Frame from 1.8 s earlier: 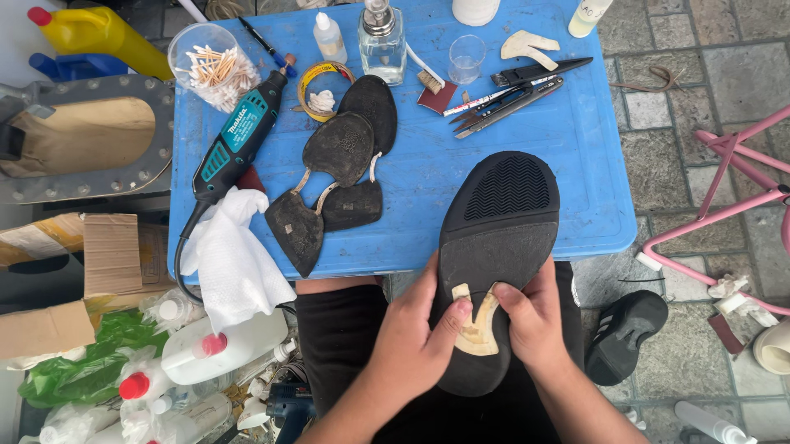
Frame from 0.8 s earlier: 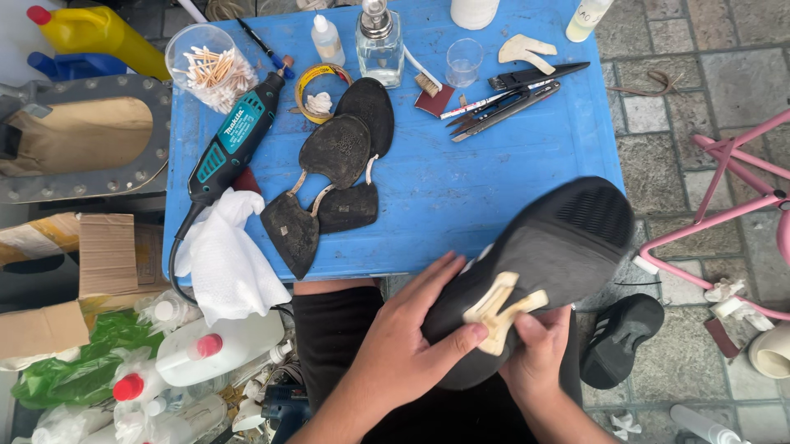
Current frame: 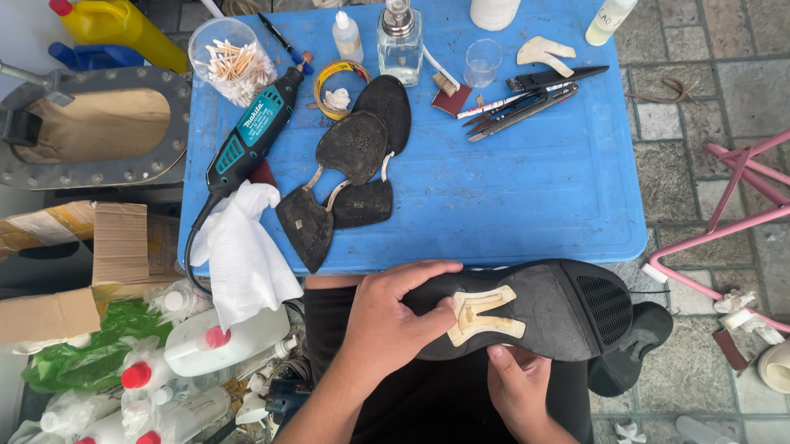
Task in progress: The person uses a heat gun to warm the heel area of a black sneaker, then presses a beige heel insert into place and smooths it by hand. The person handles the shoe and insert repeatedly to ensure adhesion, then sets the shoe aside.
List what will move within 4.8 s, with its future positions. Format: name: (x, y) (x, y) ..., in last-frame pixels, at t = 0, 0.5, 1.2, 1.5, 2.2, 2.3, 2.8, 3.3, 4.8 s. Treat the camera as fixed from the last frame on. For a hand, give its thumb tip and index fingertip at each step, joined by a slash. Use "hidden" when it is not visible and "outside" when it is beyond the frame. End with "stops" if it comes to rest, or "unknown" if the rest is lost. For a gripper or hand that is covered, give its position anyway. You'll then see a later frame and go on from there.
black sneaker with beige insert: (516, 311) (516, 304) (446, 323) (440, 327) (460, 334) (463, 333) (481, 335) (480, 335) (477, 342)
left hand: (453, 303)/(458, 265) (459, 358)/(455, 260) (393, 351)/(427, 296) (421, 338)/(419, 279) (449, 330)/(439, 285) (448, 329)/(440, 284) (452, 334)/(447, 303) (475, 366)/(447, 315) (435, 311)/(435, 286)
right hand: (495, 351)/(510, 311) (500, 343)/(520, 304) (437, 347)/(446, 278) (440, 349)/(449, 288) (462, 318)/(464, 292) (465, 317)/(466, 291) (490, 307)/(480, 291) (505, 306)/(492, 295) (481, 316)/(470, 296)

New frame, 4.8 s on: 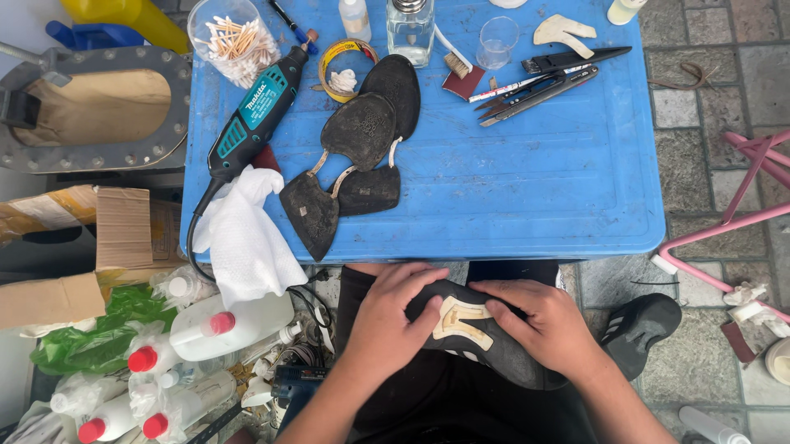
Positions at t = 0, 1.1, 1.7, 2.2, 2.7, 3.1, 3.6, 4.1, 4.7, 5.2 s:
black sneaker with beige insert: (484, 333) (485, 331) (498, 340) (499, 338) (485, 334) (482, 339) (479, 341) (508, 345) (498, 347) (508, 353)
black rubber outsole piece with white trim: (333, 171) (333, 171) (333, 171) (333, 171) (333, 171) (333, 171) (357, 143) (453, 330) (460, 331) (446, 340)
left hand: (442, 301)/(442, 275) (473, 332)/(446, 288) (474, 305)/(455, 285) (462, 296)/(456, 281) (446, 297)/(452, 278) (391, 234)/(378, 213) (365, 169)/(327, 109) (465, 382)/(490, 342) (431, 382)/(425, 276) outside/(467, 352)
right hand: (489, 307)/(478, 286) (482, 358)/(464, 284) (503, 322)/(471, 287) (491, 314)/(472, 288) (486, 340)/(480, 289) (493, 350)/(474, 295) (505, 290)/(491, 276) (522, 329)/(508, 288) (533, 328)/(516, 295) (516, 296)/(495, 231)

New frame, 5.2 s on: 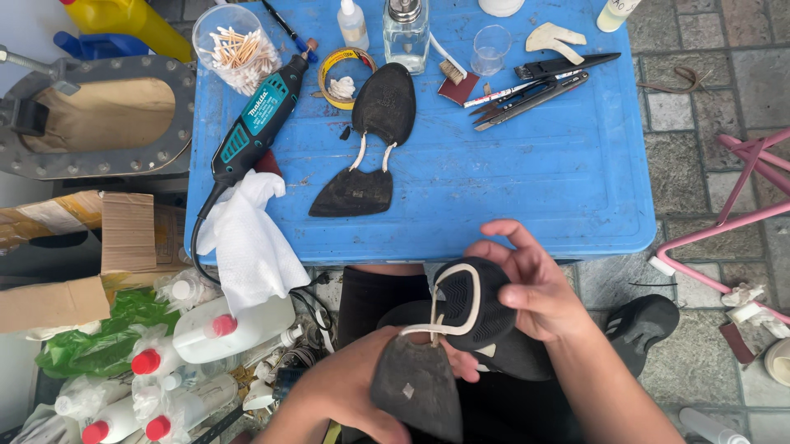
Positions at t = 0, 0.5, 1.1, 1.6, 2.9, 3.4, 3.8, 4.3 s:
black sneaker with beige insert: (500, 352) (500, 352) (464, 339) (468, 337) stops
black rubber outsole piece with white trim: (442, 339) (455, 315) (483, 337) (480, 339) (472, 341) (471, 341) stops
left hand: outside/(462, 351) (457, 289)/(482, 297) (389, 348)/(381, 303) (434, 376)/(410, 301) (459, 354)/(455, 321) (456, 358)/(453, 327) (445, 365)/(454, 322) (449, 388)/(445, 308)
right hand: (510, 295)/(490, 232) (515, 268)/(478, 224) (526, 332)/(509, 300) (513, 358)/(500, 304) (486, 358)/(475, 319) (472, 358)/(466, 323) (479, 361)/(468, 320) (480, 363)/(469, 309)

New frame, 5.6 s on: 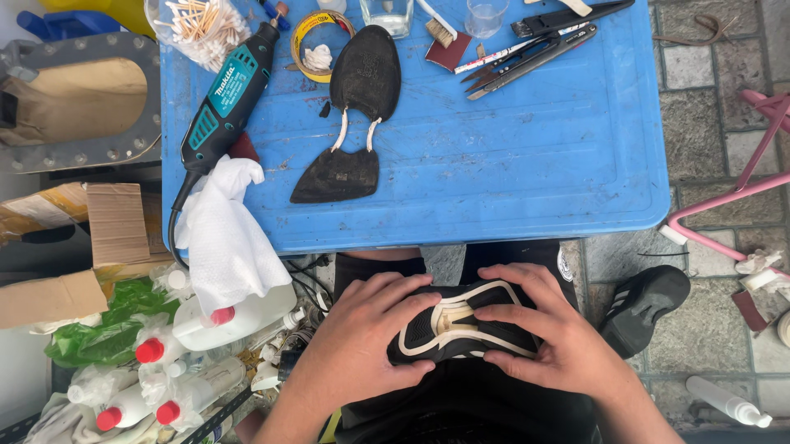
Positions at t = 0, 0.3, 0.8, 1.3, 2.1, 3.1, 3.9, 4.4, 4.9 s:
black rubber outsole piece with white trim: (463, 323) (467, 325) (470, 332) (469, 329) (472, 319) (462, 327) (474, 325) (431, 291) (461, 228)
left hand: (428, 371)/(437, 298) (435, 376)/(443, 305) (432, 382)/(444, 314) (432, 378)/(446, 315) (458, 335)/(462, 294) (440, 372)/(439, 298) (440, 382)/(435, 292) (403, 331)/(394, 267) (409, 228)/(418, 214)
right hand: (487, 364)/(478, 315) (497, 366)/(483, 316) (497, 374)/(474, 307) (498, 372)/(472, 302) (484, 343)/(470, 297) (472, 346)/(470, 309) (506, 369)/(484, 307) (477, 331)/(461, 277) (551, 229)/(540, 204)

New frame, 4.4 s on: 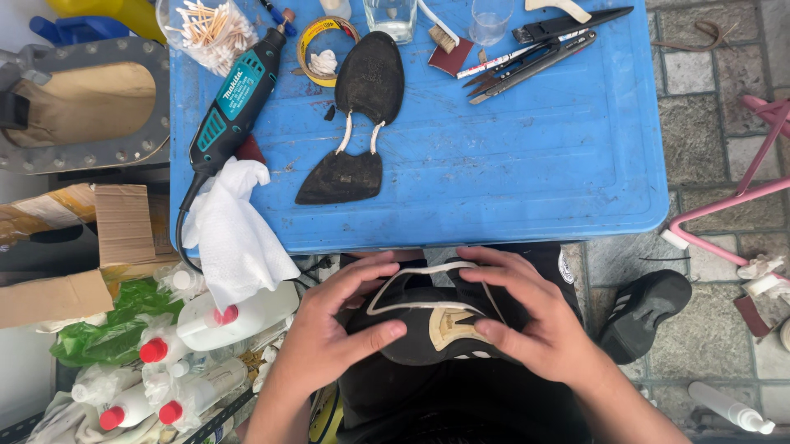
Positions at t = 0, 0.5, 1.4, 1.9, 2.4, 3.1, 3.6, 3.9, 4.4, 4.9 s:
black sneaker with beige insert: (457, 333) (457, 333) (457, 333) (472, 325) (488, 320) (464, 326) (515, 334) (575, 341) (703, 372) (613, 391)
black rubber outsole piece with white trim: (432, 291) (461, 230) (276, 156) (298, 161) stops
left hand: (404, 329)/(396, 267) (410, 228)/(420, 215) (262, 163)/(278, 152) (318, 170)/(292, 136) (494, 323)/(451, 287) (457, 308)/(462, 284) (506, 392)/(513, 288) (591, 373)/(666, 311) (615, 260)/(630, 242) (551, 252)/(560, 237)
right hand: (477, 331)/(462, 277) (551, 231)/(540, 206) (405, 219)/(399, 189) (506, 355)/(492, 294) (494, 360)/(488, 268) (478, 365)/(467, 299) (553, 381)/(573, 288) (639, 406)/(642, 300) (770, 358)/outside (689, 392)/(701, 403)

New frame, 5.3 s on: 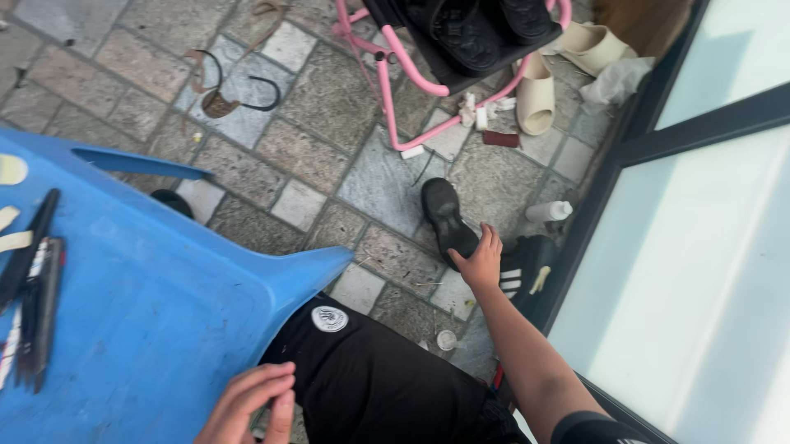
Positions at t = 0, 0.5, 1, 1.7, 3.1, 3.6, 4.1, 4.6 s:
black sneaker with white stripes: (448, 222) (432, 206) (312, 413) (274, 382) outside (191, 429) (212, 434) (273, 434)
left hand: (289, 385)/(286, 376) outside/(239, 443) outside outside outside outside outside outside
right hand: (441, 240)/(486, 197) (410, 266)/(409, 193) (368, 419)/(266, 396) outside outside outside outside outside

